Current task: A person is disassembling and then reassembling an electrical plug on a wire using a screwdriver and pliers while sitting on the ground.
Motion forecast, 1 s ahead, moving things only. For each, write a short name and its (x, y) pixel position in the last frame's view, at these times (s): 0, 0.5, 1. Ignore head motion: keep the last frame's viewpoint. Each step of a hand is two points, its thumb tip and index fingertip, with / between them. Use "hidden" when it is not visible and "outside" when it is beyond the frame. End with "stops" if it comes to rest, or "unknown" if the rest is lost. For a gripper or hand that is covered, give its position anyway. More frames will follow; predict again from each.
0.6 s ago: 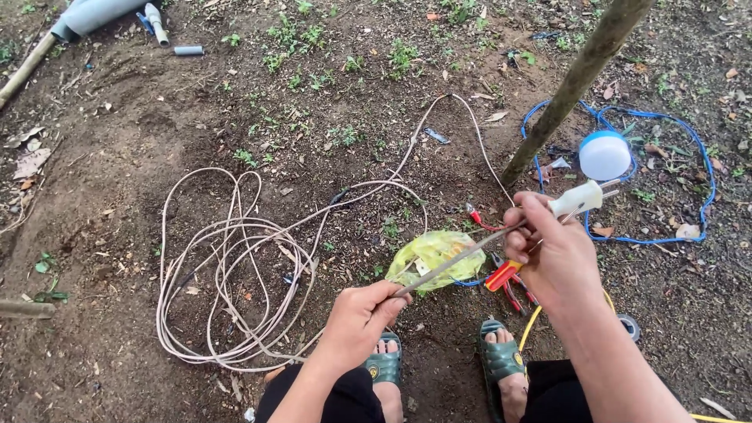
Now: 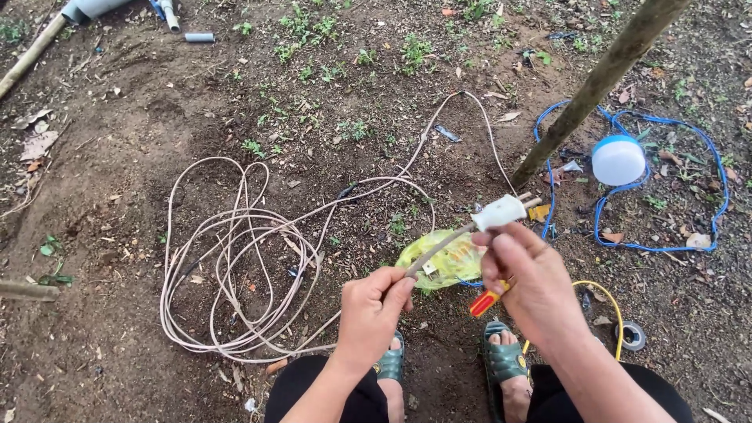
white electrical plug: (499, 213) (521, 238) (497, 245)
long beige electrical wire: (428, 255) (454, 282) (456, 280)
red and yellow screwdriver: (490, 298) (511, 296) (507, 297)
left hand: (413, 282)/(420, 284) (429, 301)/(433, 318) (439, 298)/(439, 285)
right hand: (492, 244)/(485, 234) (512, 240)/(497, 234) (488, 249)/(475, 243)

